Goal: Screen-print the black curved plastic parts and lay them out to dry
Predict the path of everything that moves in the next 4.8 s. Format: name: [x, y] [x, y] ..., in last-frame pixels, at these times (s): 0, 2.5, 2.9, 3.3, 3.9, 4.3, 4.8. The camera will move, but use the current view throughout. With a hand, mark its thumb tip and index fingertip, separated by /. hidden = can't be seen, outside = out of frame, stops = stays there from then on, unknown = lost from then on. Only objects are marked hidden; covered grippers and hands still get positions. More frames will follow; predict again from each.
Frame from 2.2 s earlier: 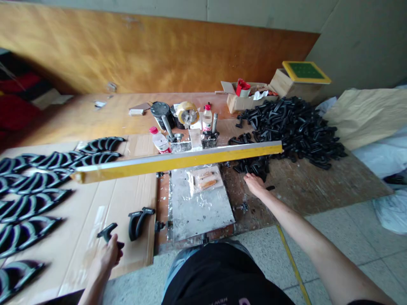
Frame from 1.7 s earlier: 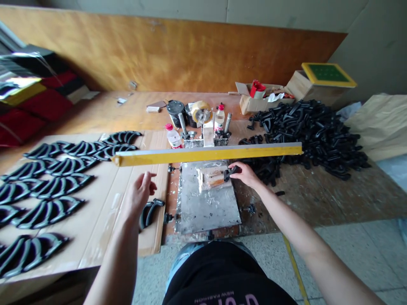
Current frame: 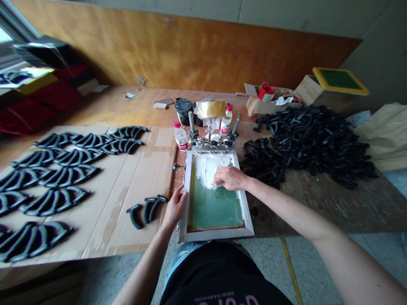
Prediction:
screen-printing frame with yellow edge: [215, 195] [218, 192] [216, 194] [215, 195] [219, 191] [222, 154] [222, 154]
small ink squeegee: [217, 179] [214, 144] [215, 160] [213, 174] [219, 140] stops
black curved plastic part: hidden hidden hidden hidden hidden [216, 176] [116, 235]
left hand: [188, 192]/[186, 185] [175, 176]/[185, 175] [187, 195]/[185, 187] [187, 195]/[184, 188] [170, 176]/[181, 174] [195, 174]/[201, 175] [124, 229]/[132, 236]
right hand: [218, 182]/[217, 185] [243, 162]/[240, 162] [213, 163]/[212, 162] [218, 179]/[215, 181] [233, 142]/[232, 134] [220, 182]/[220, 179] [253, 173]/[248, 173]

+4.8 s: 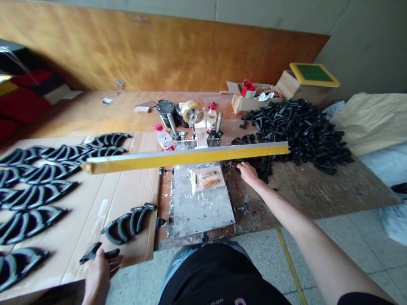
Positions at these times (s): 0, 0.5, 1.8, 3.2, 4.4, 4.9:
screen-printing frame with yellow edge: [191, 157] [191, 157] [202, 195] [205, 196] [223, 146] [223, 146]
small ink squeegee: [201, 137] [201, 137] [201, 137] [197, 148] [197, 137] [197, 137]
black curved plastic part: [99, 253] [110, 237] stops
black curved plastic part: hidden [249, 162] hidden hidden hidden [98, 248]
black curved plastic part: hidden hidden hidden hidden [239, 174] [201, 179]
left hand: [109, 245]/[119, 251] [107, 233]/[108, 245] [160, 190]/[168, 188] [159, 190]/[167, 187] unknown
right hand: [241, 170]/[237, 170] [243, 166]/[248, 160] unknown

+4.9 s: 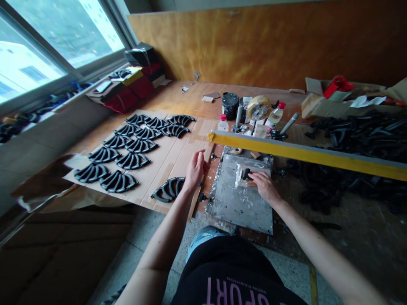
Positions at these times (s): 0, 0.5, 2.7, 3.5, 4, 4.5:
screen-printing frame with yellow edge: [283, 149] [251, 193] [276, 140] stops
black curved plastic part: [177, 187] [177, 187] [177, 187] [171, 179] [174, 177] [168, 177]
black curved plastic part: [171, 189] [171, 189] [171, 189] [164, 182] [166, 180] [160, 177]
black curved plastic part: [165, 191] [165, 191] [165, 191] [165, 191] [167, 187] [161, 181]
black curved plastic part: [160, 195] [160, 195] [160, 195] [160, 195] [160, 193] [154, 182]
black curved plastic part: [248, 175] hidden [198, 200] [152, 200] [152, 199] [145, 183]
left hand: [200, 154]/[205, 154] [218, 169]/[223, 169] [189, 196]/[196, 203] [154, 200]/[159, 208] [154, 198]/[160, 205] [149, 186]/[150, 188]
right hand: [254, 180]/[246, 176] [289, 164]/[288, 156] [200, 204]/[199, 198] [170, 187]/[173, 185] [173, 184]/[175, 184] [169, 185]/[169, 181]

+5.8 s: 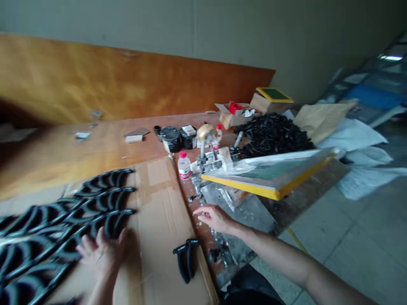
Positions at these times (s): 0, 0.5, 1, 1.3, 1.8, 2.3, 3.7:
bunch of black curved plastic parts: hidden hidden [277, 145] [277, 145] [271, 147] [271, 153] [269, 162]
right hand: [200, 216]/[193, 213] [286, 178]/[283, 176] [288, 144]/[290, 145] [286, 145]/[286, 148] [281, 145]/[280, 145] [281, 151]/[277, 152] [243, 171]/[240, 169]

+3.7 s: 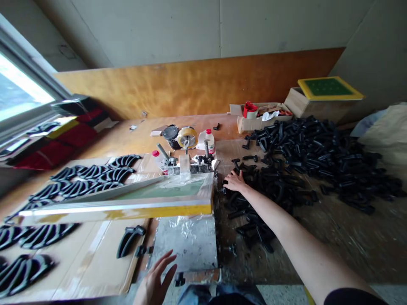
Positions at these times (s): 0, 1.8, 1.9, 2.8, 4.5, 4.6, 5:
screen-printing frame with yellow edge: [146, 197] [177, 223] [179, 232] [184, 228] [168, 186] stops
small ink squeegee: [184, 164] [184, 164] [184, 164] [173, 219] [148, 180] stops
black curved plastic part: hidden hidden hidden hidden [222, 189] [197, 201] [184, 207]
left hand: [176, 266]/[177, 257] [116, 216]/[139, 210] [129, 225]/[145, 218] [148, 232]/[154, 221] unknown

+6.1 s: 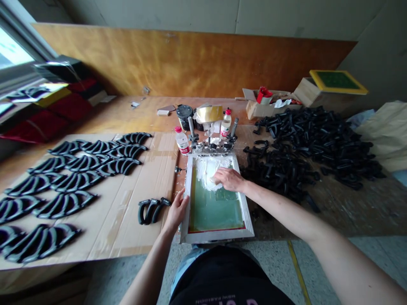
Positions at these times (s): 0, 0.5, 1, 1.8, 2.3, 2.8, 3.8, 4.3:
screen-printing frame with yellow edge: [215, 197] [215, 197] [217, 161] [213, 155] [213, 155] [217, 194] [216, 196] [218, 171]
small ink squeegee: [216, 180] [218, 178] [215, 142] [215, 142] [215, 142] [215, 142] [217, 184] [214, 142]
black curved plastic part: hidden hidden [218, 179] hidden hidden [133, 219] stops
left hand: [190, 196]/[187, 190] [189, 195]/[185, 189] [169, 156]/[180, 155] unknown
right hand: [221, 178]/[217, 180] [216, 181]/[212, 179] [238, 161]/[238, 157] [267, 170]/[271, 167] [229, 177]/[226, 173] [243, 164]/[239, 162] [217, 183]/[213, 183] [241, 149]/[239, 146]

